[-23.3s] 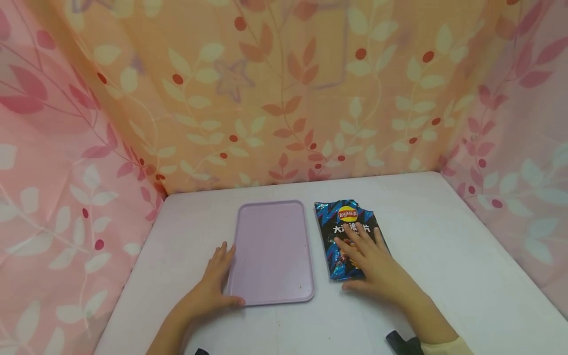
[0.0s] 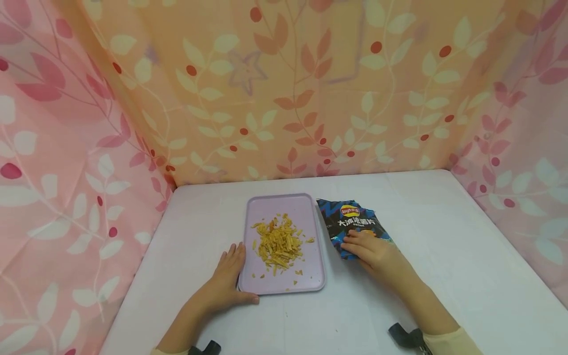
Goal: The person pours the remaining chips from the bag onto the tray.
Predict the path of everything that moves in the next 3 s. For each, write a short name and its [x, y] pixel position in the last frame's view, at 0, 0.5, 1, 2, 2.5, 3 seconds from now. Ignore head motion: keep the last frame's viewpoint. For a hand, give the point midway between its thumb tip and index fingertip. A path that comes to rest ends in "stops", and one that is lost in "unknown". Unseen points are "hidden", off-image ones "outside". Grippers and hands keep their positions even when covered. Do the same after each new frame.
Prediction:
left hand: [249, 273] [249, 274] [249, 274] [251, 272] [249, 273] [241, 261]
right hand: [347, 252] [347, 257] [343, 259] [341, 262] [342, 260] [345, 249]

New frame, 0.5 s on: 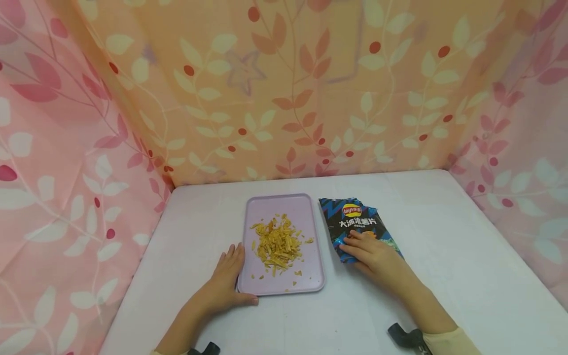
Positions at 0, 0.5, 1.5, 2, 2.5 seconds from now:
left hand: [248, 275] [248, 275] [250, 273] [248, 274] [240, 262]

